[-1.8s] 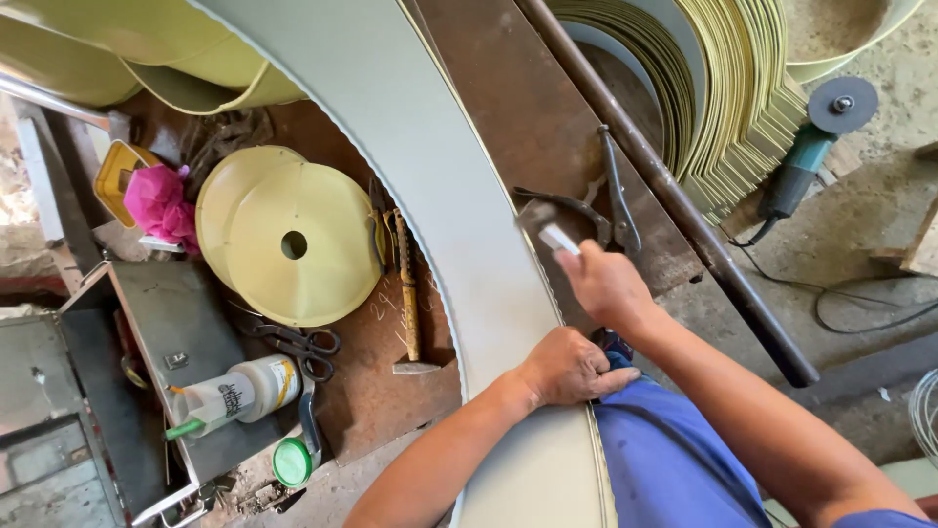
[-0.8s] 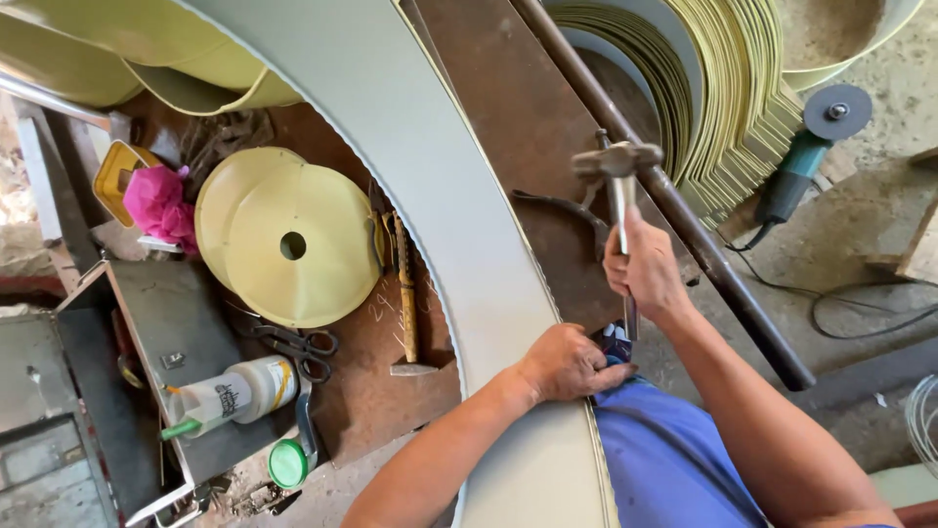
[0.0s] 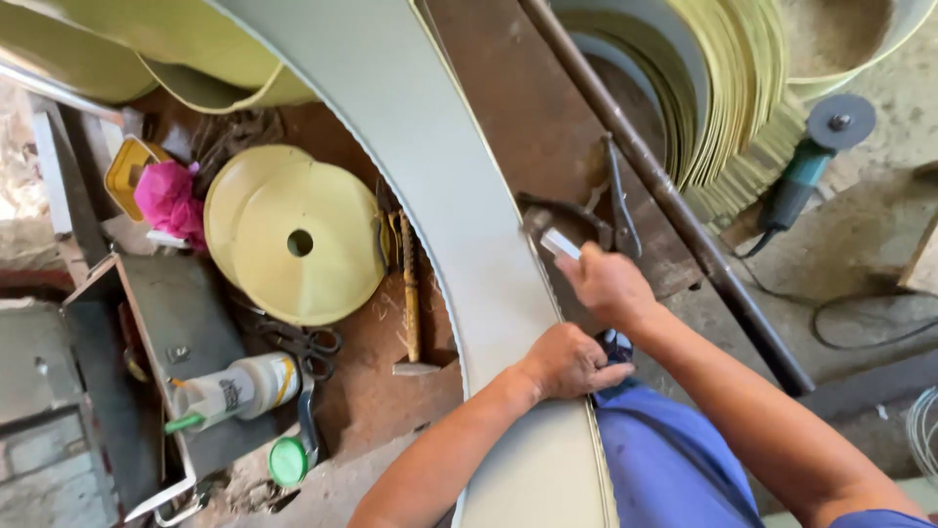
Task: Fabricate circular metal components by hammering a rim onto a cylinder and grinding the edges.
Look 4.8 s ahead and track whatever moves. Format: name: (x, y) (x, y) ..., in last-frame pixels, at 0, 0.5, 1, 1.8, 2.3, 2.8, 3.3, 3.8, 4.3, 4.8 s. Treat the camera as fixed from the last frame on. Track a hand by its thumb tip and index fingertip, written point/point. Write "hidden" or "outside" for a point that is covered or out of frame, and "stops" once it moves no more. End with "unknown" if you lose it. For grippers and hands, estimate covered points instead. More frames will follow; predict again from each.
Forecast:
steel-handled ball-peen hammer: (572, 255) (589, 237) (585, 237) (561, 252) (580, 269) (565, 249) (561, 256) (579, 255) (585, 255) (566, 265)
left hand: (625, 372)/(583, 377) (618, 364)/(574, 365) (620, 358)/(597, 349) (642, 435)/(576, 413) (636, 408)/(582, 404) (628, 405)/(578, 404) stops
right hand: (563, 260)/(587, 268) (591, 238)/(589, 259) (581, 237)/(594, 256) (554, 257)/(578, 264) (574, 274)/(578, 293) (556, 251)/(582, 264) (554, 259)/(576, 271) (576, 248)/(581, 279) (580, 256)/(592, 283) (560, 269)/(582, 283)

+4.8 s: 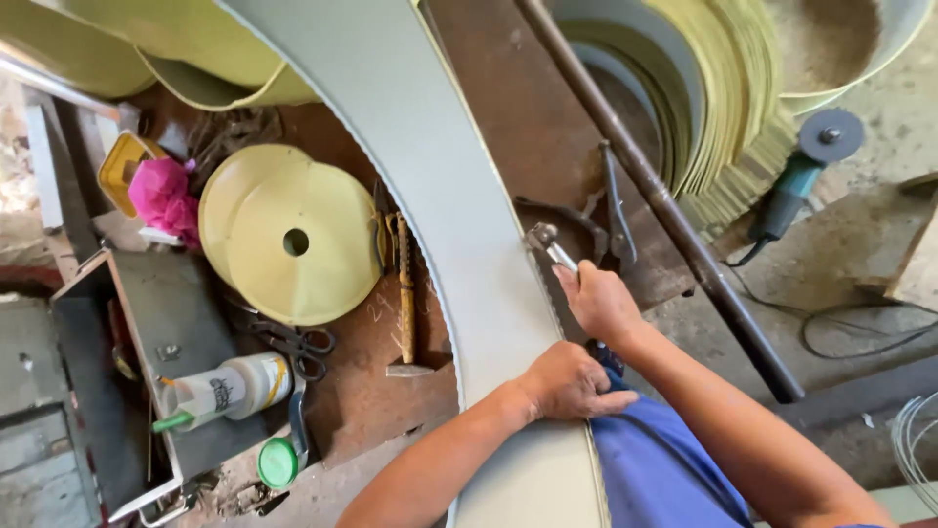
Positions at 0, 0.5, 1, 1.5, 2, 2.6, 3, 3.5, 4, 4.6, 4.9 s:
steel-handled ball-peen hammer: (567, 265) (579, 244) (556, 260) (547, 228) (595, 264) (583, 251) (578, 247) (558, 246) (594, 243) (561, 259) (557, 258)
left hand: (629, 402)/(575, 401) (626, 404)/(576, 399) (640, 426)/(588, 424) (633, 422)/(589, 421) (634, 410)/(592, 417) (631, 412)/(582, 414) (633, 411)/(584, 414) (628, 404)/(581, 405) (626, 395)/(582, 395) stops
right hand: (561, 270)/(583, 284) (567, 244)/(588, 266) (550, 266)/(569, 272) (508, 233)/(536, 243) (588, 249)/(589, 280) (571, 251)/(588, 273) (562, 250)/(583, 260) (548, 251)/(575, 258) (592, 231)/(590, 262) (554, 258)/(576, 271) (549, 260)/(571, 270)

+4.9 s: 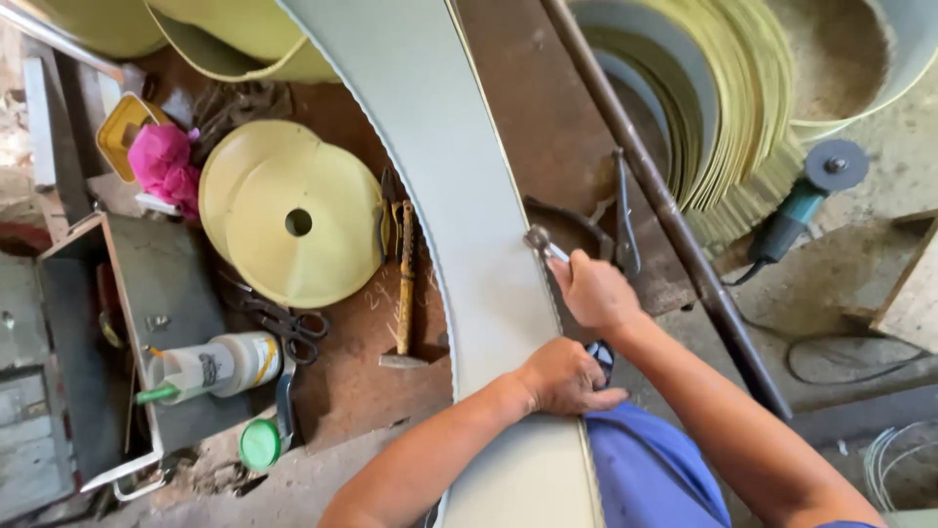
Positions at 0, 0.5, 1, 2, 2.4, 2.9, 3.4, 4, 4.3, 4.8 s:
steel-handled ball-peen hammer: (563, 260) (558, 255) (574, 276) (557, 258) (629, 250) (572, 251) (565, 253) (589, 246) (563, 252) (637, 247)
left hand: (618, 399)/(575, 397) (624, 415)/(578, 403) (623, 405)/(574, 401) (620, 406)/(581, 403) (618, 392)/(578, 391) (615, 397)/(579, 391) (623, 419)/(569, 411) (621, 415)/(578, 411) (616, 416)/(580, 411) (613, 396)/(568, 392)
right hand: (555, 261)/(576, 273) (548, 260)/(572, 271) (579, 261)/(589, 278) (553, 258)/(576, 269) (620, 236)/(607, 259) (563, 246)/(583, 261) (559, 250)/(573, 267) (572, 250)/(585, 271) (554, 251)/(573, 267) (653, 218)/(630, 258)

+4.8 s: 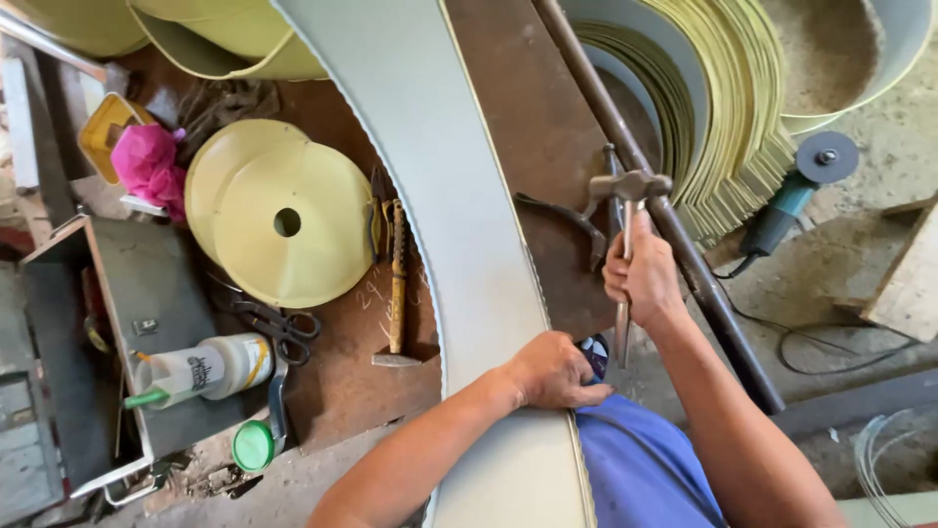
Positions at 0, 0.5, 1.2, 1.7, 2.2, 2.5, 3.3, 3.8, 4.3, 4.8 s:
steel-handled ball-peen hammer: (629, 242) (557, 260) (570, 255) (585, 247) (556, 257) (627, 246) (587, 247) (552, 252) (552, 254) (567, 274)
left hand: (607, 393)/(561, 389) (611, 395)/(569, 392) (621, 431)/(568, 422) (617, 431)/(569, 421) (620, 422)/(574, 419) (615, 409)/(567, 405) (614, 408)/(573, 408) (615, 405)/(569, 403) (613, 424)/(568, 418) (619, 414)/(567, 410)
right hand: (644, 213)/(622, 253) (548, 260)/(570, 275) (565, 243)/(569, 274) (571, 245)/(582, 275) (552, 258)/(576, 273) (632, 219)/(619, 258) (575, 243)/(586, 268) (544, 248)/(565, 265) (540, 251)/(564, 268) (563, 264)/(567, 298)

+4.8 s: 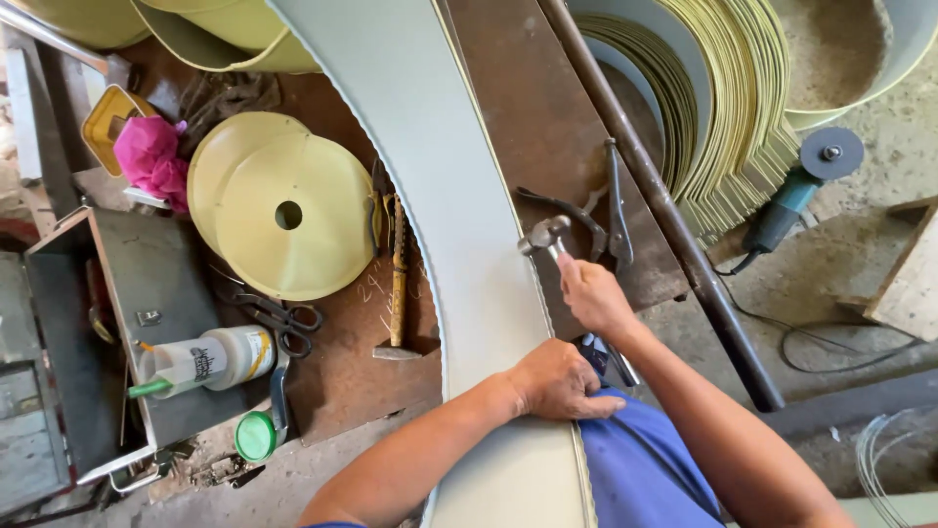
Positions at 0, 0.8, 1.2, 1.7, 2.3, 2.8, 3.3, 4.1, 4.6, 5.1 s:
steel-handled ball-peen hammer: (567, 268) (572, 240) (606, 253) (588, 247) (553, 258) (578, 265) (561, 239) (573, 284) (583, 250) (551, 258)
right hand: (563, 258)/(567, 293) (560, 237)/(576, 253) (610, 226)/(600, 266) (578, 243)/(589, 265) (543, 260)/(566, 274) (566, 265)/(575, 278) (548, 242)/(572, 259) (568, 260)/(567, 298) (573, 249)/(588, 271) (542, 263)/(564, 271)

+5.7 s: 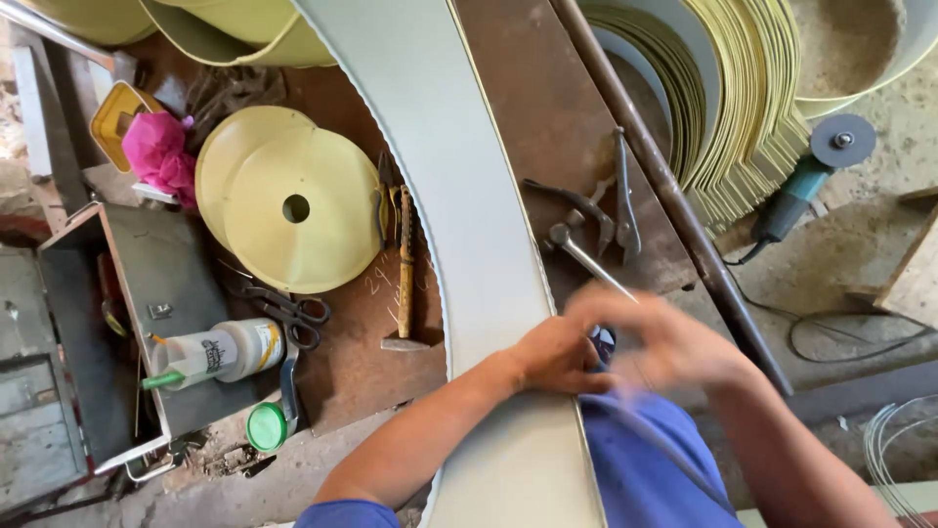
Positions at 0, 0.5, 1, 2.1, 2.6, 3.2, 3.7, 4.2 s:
steel-handled ball-peen hammer: (594, 268) (594, 268) (594, 268) (594, 268) (596, 270) (594, 264) (584, 247) (572, 237)
left hand: (614, 382)/(583, 371) (616, 372)/(575, 376) (613, 383)/(575, 381) (568, 343)/(541, 281) (570, 346)/(543, 282) (573, 344)/(543, 280) stops
right hand: (617, 395)/(585, 339) (621, 521)/(640, 500) (611, 514)/(629, 497) outside/(638, 520) (590, 279)/(607, 272) (602, 264)/(596, 299) (579, 253)/(591, 272) (574, 251)/(591, 269)

